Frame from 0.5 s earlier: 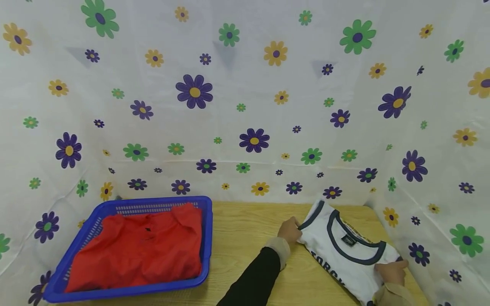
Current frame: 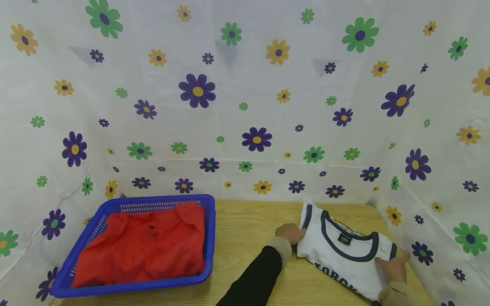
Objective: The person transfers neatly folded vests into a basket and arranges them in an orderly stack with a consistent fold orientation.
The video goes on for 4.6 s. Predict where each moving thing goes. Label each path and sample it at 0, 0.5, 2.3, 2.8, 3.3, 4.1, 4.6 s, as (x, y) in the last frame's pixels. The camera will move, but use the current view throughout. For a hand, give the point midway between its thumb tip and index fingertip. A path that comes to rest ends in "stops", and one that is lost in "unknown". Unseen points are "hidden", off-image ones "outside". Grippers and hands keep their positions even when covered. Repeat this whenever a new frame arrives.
folded white vest with navy trim: (343, 252) (344, 250) (336, 249) (337, 246) (335, 229) (295, 198) (261, 192)
left hand: (290, 227) (293, 217) (288, 220) (286, 217) (281, 201) (238, 174) (206, 172)
right hand: (377, 250) (367, 255) unknown

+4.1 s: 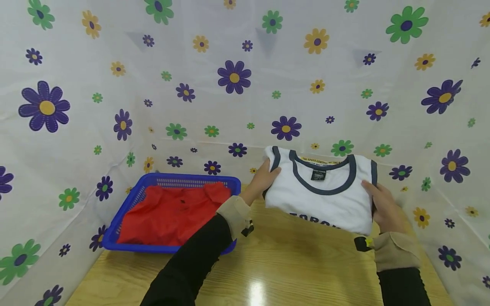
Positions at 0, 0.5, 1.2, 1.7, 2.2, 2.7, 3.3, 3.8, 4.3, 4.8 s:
folded white vest with navy trim: (320, 189) (288, 180) (241, 185) (212, 185) (190, 190) (181, 202) (182, 208) (183, 210) stops
left hand: (266, 161) (235, 157) (194, 164) (166, 166) (147, 172) (139, 183) (143, 191) (142, 193) (143, 195) unknown
right hand: (347, 178) (318, 167) (273, 174) (246, 173) (224, 178) (214, 191) (216, 198) (213, 202) stops

